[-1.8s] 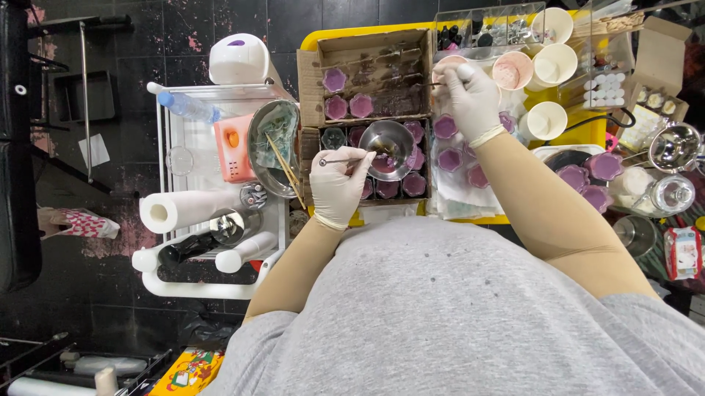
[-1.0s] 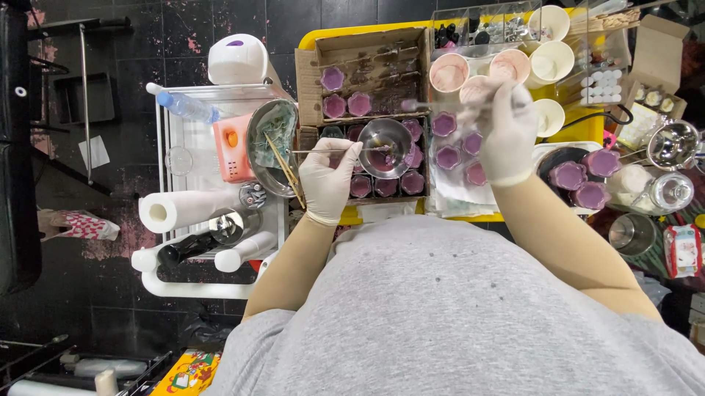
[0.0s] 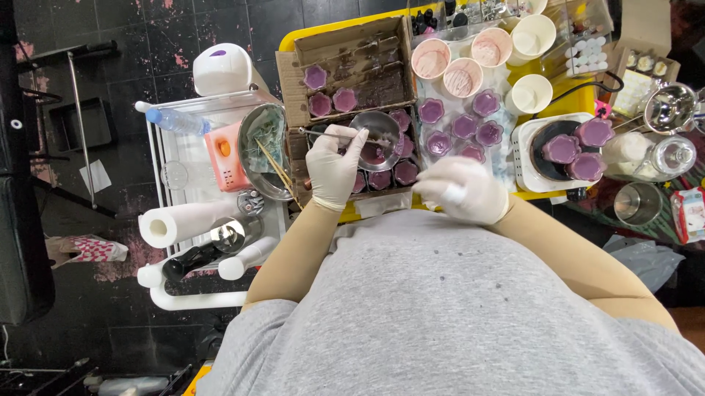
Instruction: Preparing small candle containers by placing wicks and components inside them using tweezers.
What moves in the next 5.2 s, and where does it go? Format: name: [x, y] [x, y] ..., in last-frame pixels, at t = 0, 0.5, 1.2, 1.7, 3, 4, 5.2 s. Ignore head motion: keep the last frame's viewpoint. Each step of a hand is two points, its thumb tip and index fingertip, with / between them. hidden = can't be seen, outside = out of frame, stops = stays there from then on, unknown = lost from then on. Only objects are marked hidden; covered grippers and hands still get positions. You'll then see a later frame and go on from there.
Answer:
thin metal rod tool with rounded end: [343, 136] [345, 149] [345, 147] [360, 149] [347, 148] [339, 149] [333, 148]
long metal stirring spoon: [420, 159] [418, 155] [418, 163] [425, 155] [423, 149] [422, 140] [417, 153]
left hand: [364, 133]/[358, 135] [369, 144]/[364, 144] [365, 142]/[361, 144] [382, 147]/[374, 149] [371, 145]/[365, 145] [361, 144]/[356, 146] [352, 143]/[350, 142]
right hand: [425, 192]/[417, 186] [431, 160]/[421, 160] [424, 164]/[415, 162] [437, 153]/[425, 147] [436, 146]/[424, 140] [437, 135]/[425, 130] [420, 161]/[409, 154]

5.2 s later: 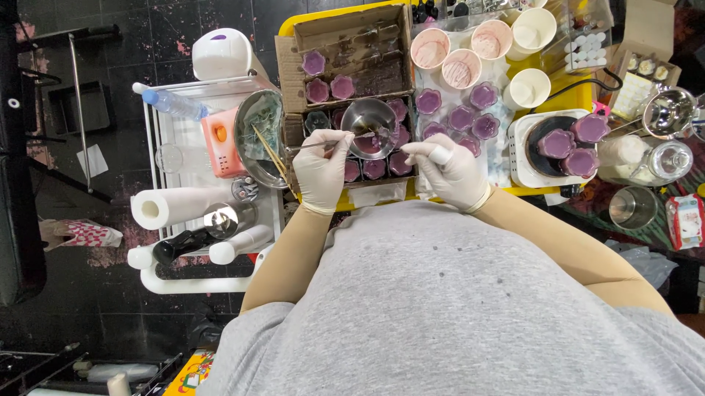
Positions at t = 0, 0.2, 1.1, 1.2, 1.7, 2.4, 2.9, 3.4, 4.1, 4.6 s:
thin metal rod tool with rounded end: [329, 142] [329, 141] [316, 147] [316, 146] [315, 146] [314, 109] [222, 71] hidden hidden hidden
long metal stirring spoon: [414, 151] [416, 139] [421, 101] [421, 101] [430, 98] [459, 112] [465, 114] [461, 104] [419, 91] [392, 92]
left hand: [348, 137]/[346, 136] [349, 137]/[347, 137] [339, 141]/[337, 142] [339, 140]/[336, 141] [337, 141]/[333, 141] [345, 117]/[336, 119] [271, 92]/[256, 77] [311, 155]/[299, 125] [319, 159]/[304, 149] [296, 143]/[286, 147]
right hand: [417, 159]/[406, 151] [433, 142]/[422, 134] [436, 79]/[424, 73] [434, 80]/[421, 76] [463, 74]/[449, 65] [506, 96]/[494, 85] [517, 99]/[504, 87] [509, 88]/[497, 76] [436, 59]/[432, 58] [396, 58]/[398, 63]

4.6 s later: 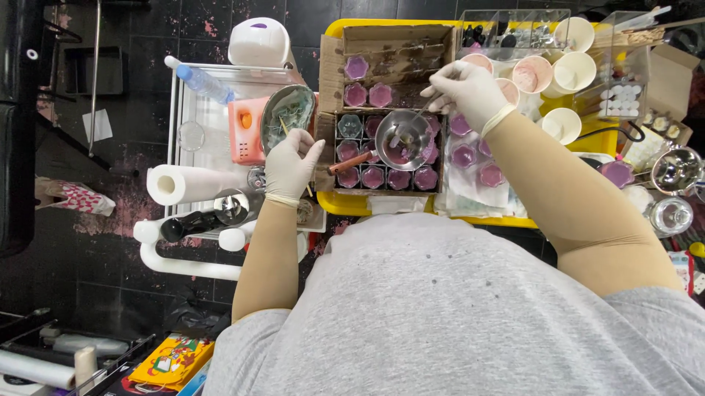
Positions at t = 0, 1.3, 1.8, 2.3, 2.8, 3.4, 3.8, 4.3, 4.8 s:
long metal stirring spoon: [424, 109] [407, 118] stops
left hand: [322, 143]/[310, 145] [324, 112]/[324, 106] [324, 98]/[311, 81] [340, 86]/[343, 79] [339, 88]/[343, 82] [316, 87]/[316, 80] [324, 99]/[326, 86] [331, 97]/[331, 91] [324, 94]/[316, 87]
right hand: [433, 77]/[434, 81] [394, 75]/[396, 76] [383, 74]/[386, 71] [374, 68]/[375, 63] [392, 70]/[390, 63] [396, 51]/[391, 49] [405, 58]/[400, 56] [419, 71]/[422, 61] [648, 30]/[653, 26]

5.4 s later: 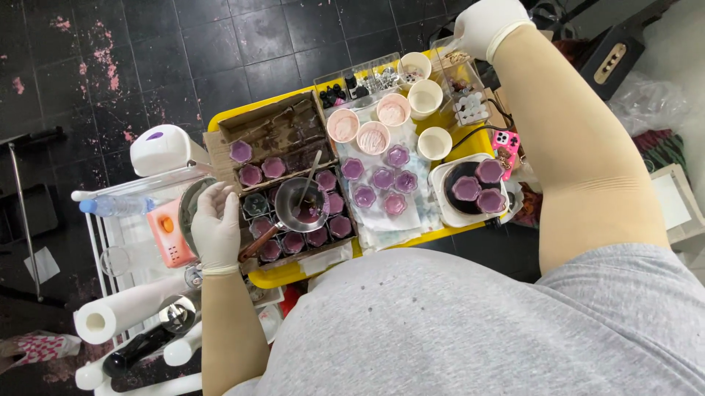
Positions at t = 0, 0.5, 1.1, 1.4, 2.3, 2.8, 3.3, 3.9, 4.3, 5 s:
long steel scissors: hidden hidden [484, 38] [484, 38] [465, 35] [455, 34] [452, 35] outside [484, 23] [203, 239]
left hand: [234, 197]/[225, 186] [253, 206]/[247, 194] [327, 196]/[325, 185] [344, 200]/[343, 189] [341, 204]/[342, 193] [341, 200]/[341, 189] [341, 199]/[341, 188] [344, 199]/[343, 188] [342, 202]/[342, 190] [247, 241]/[243, 234]
right hand: [466, 42]/[461, 38] [466, 10]/[471, 9] [502, 101]/[500, 94] [472, 100]/[471, 87] [473, 64]/[461, 41] [455, 43]/[456, 35] [453, 35]/[448, 32] outside outside [223, 205]/[226, 208]

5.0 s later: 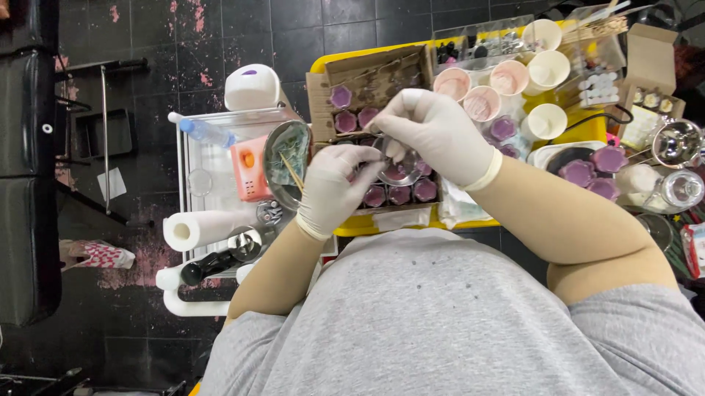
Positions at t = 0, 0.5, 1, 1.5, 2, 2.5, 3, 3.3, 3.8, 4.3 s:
long steel scissors: [381, 141] [294, 125] [277, 105] [281, 109] [284, 108] [290, 106] stops
left hand: [382, 167]/[379, 160] [317, 140]/[318, 118] [308, 133]/[305, 127] [308, 135]/[307, 134] [306, 136]/[306, 136] [307, 131]/[306, 130] stops
right hand: [382, 122]/[377, 127] [314, 115]/[299, 123] [284, 105]/[290, 95] [288, 122]/[292, 106] [289, 118]/[297, 106] [292, 112]/[300, 108] [296, 120]/[302, 104] [295, 123]/[302, 107] stops

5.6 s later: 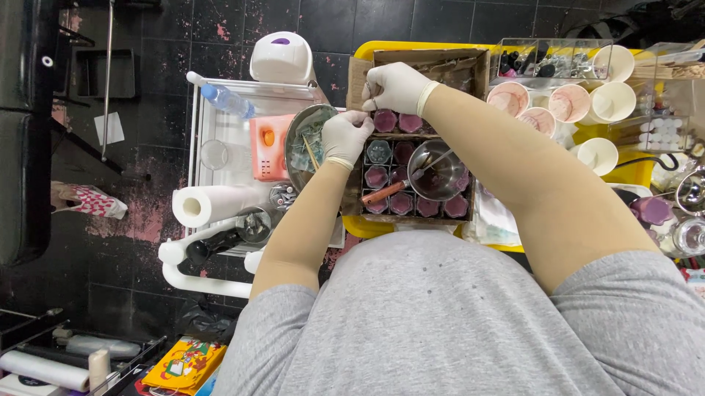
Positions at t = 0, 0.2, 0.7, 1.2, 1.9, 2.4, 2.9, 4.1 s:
long steel scissors: [370, 95] [372, 95] [376, 96] [390, 64] [598, 72] [639, 99] [592, 119] [540, 43]
slotted cardboard divider strip: hidden hidden hidden [428, 96] [449, 99] [463, 77] [353, 140] hidden
left hand: [371, 120]/[366, 116] [372, 120]/[366, 116] [376, 119]/[367, 119] [379, 102]/[377, 97] [434, 96]/[430, 97] [427, 84]/[424, 86] [339, 137]/[337, 137] [425, 84]/[417, 76]
right hand: [367, 111]/[371, 97] [368, 109]/[372, 99] [370, 104]/[378, 97] [388, 59]/[393, 59] [655, 62]/[646, 69] [704, 101]/[683, 102] [653, 113]/[635, 113] [573, 24]/[564, 22]

